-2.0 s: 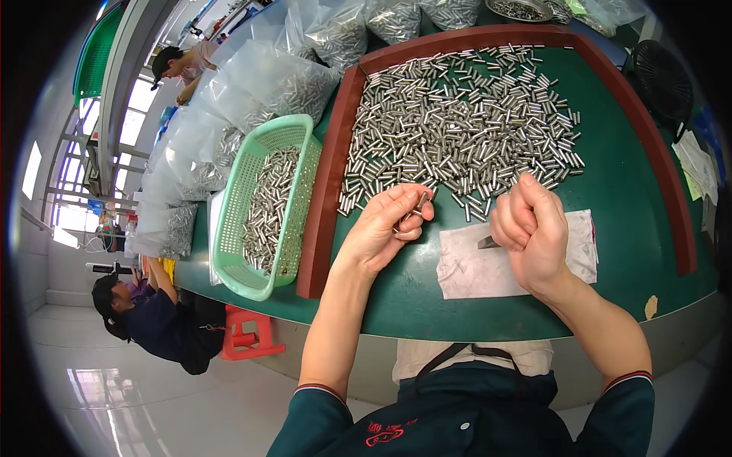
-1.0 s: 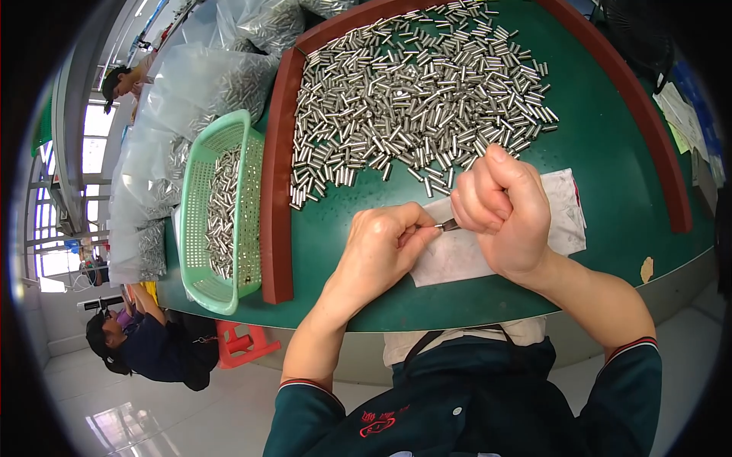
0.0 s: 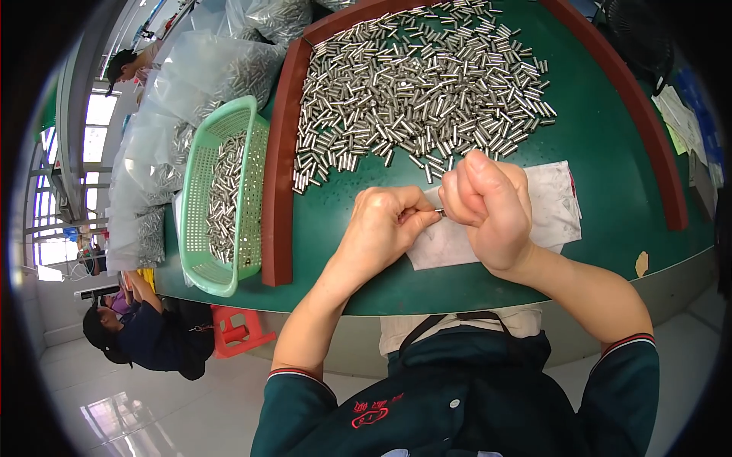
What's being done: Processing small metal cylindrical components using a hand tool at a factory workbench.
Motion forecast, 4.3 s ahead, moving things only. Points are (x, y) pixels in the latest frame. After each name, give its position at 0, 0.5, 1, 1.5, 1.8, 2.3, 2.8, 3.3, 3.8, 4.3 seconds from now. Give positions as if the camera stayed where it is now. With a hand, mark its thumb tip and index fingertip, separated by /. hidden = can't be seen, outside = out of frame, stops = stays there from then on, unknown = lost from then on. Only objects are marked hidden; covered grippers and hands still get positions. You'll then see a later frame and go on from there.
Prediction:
stained white cloth: (492, 219) (492, 219) (492, 219) (492, 219) (488, 222) (380, 300) (297, 349) (273, 354) (297, 355) (330, 395)
small metal scraper tool: (445, 211) (501, 197) (572, 180) (644, 164) (578, 171) (475, 236) (287, 328) (263, 334) (279, 357) (337, 397)
handful of small metal cylinders: (437, 211) (409, 198) hidden hidden hidden hidden hidden hidden hidden hidden
left hand: (430, 216)/(422, 214) (391, 207)/(385, 204) (201, 213)/(193, 208) (402, 218)/(388, 206) (419, 204)/(407, 193) (322, 291)/(318, 289) (276, 385)/(265, 380) (356, 355)/(339, 354) (314, 344)/(304, 341) (334, 388)/(324, 373)
right hand: (472, 157)/(487, 211) (502, 96)/(514, 165) (549, 131)/(548, 192) (572, 119)/(597, 168) (554, 176)/(558, 158) (447, 260)/(435, 237) (287, 338)/(287, 340) (264, 345)/(267, 346) (279, 366)/(282, 367) (324, 396)/(316, 394)

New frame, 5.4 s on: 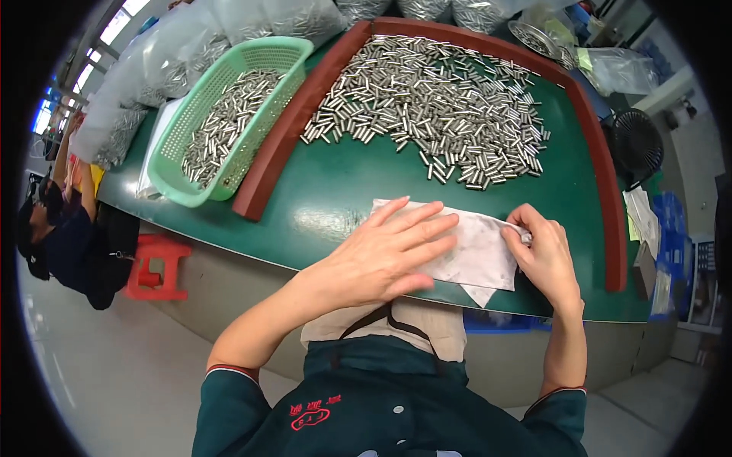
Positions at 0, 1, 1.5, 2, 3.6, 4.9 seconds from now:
stained white cloth: (448, 248) (446, 233) (437, 232) stops
small metal scraper tool: (525, 238) (472, 215) (467, 194) (473, 197) hidden (472, 198)
small metal cylinder: hidden hidden hidden (400, 153) (443, 208) (412, 154)
left hand: (419, 286)/(444, 234) (425, 287)/(433, 212) (385, 115)/(383, 110) (397, 159)/(388, 153) (432, 211)/(427, 207) (409, 151)/(418, 152)
right hand: (506, 229)/(514, 228) (516, 151)/(515, 196) (511, 148)/(505, 197) (520, 177)/(511, 220) unknown

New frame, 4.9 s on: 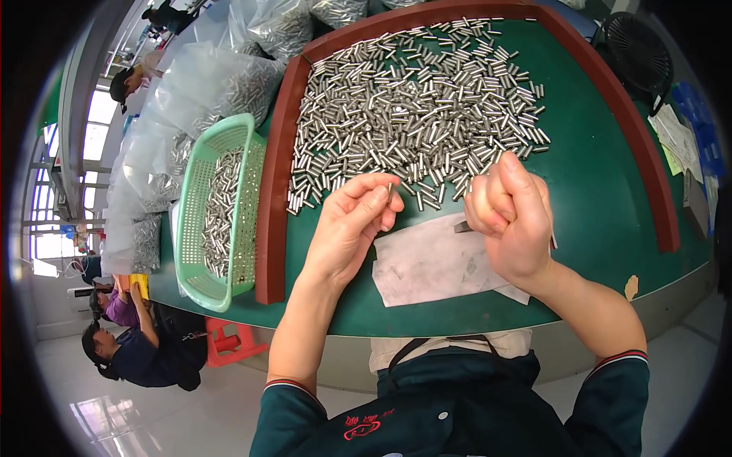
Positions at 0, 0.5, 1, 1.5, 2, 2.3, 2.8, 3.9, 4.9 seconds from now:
small metal scraper tool: (464, 227) (464, 223) (462, 236) (452, 238) (455, 240) (454, 238) (458, 237) (468, 225) (459, 234)
left hand: (383, 191)/(396, 185) (379, 180)/(388, 193) (410, 194)/(397, 200) (412, 185)/(396, 190) (411, 187)/(396, 190) (410, 190)/(394, 193) (411, 193)/(393, 198) (423, 187)/(403, 190) (405, 186)/(391, 190)
right hand: (504, 155)/(513, 215) (510, 153)/(520, 211) (514, 174)/(517, 227) (506, 190)/(509, 243) (508, 191)/(511, 243) (512, 188)/(512, 240) (517, 184)/(516, 239) (524, 177)/(528, 224) (519, 184)/(518, 235)

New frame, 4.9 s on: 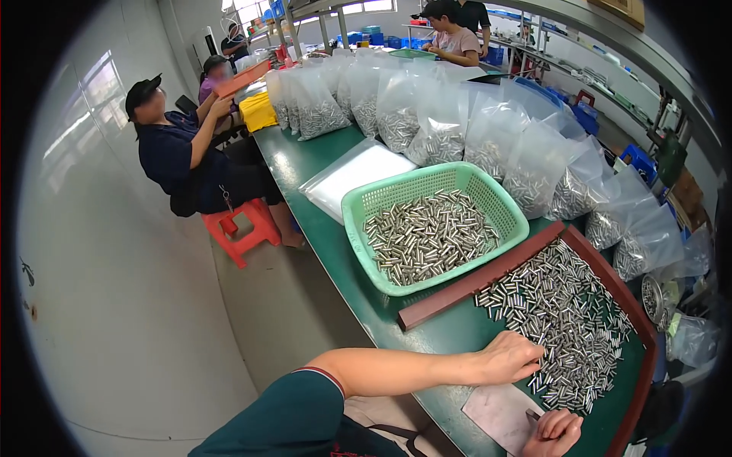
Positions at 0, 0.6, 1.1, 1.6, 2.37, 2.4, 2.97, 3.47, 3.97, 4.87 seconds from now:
small metal scraper tool: (534, 416) (541, 423) (546, 417) (547, 413) (553, 409) (553, 410) (552, 411) (553, 411) (554, 408) (531, 415)
left hand: (531, 368)/(525, 362) (533, 372)/(527, 365) (527, 417)/(534, 402) (530, 418)/(536, 411) (530, 413)/(535, 407) (530, 413)/(535, 407) (530, 413)/(536, 406) (531, 413)/(536, 407) (533, 412)/(538, 407) (537, 388)/(535, 382)
right hand: (580, 421)/(554, 439) (578, 421)/(555, 434) (570, 415)/(576, 393) (564, 407)/(568, 390) unknown

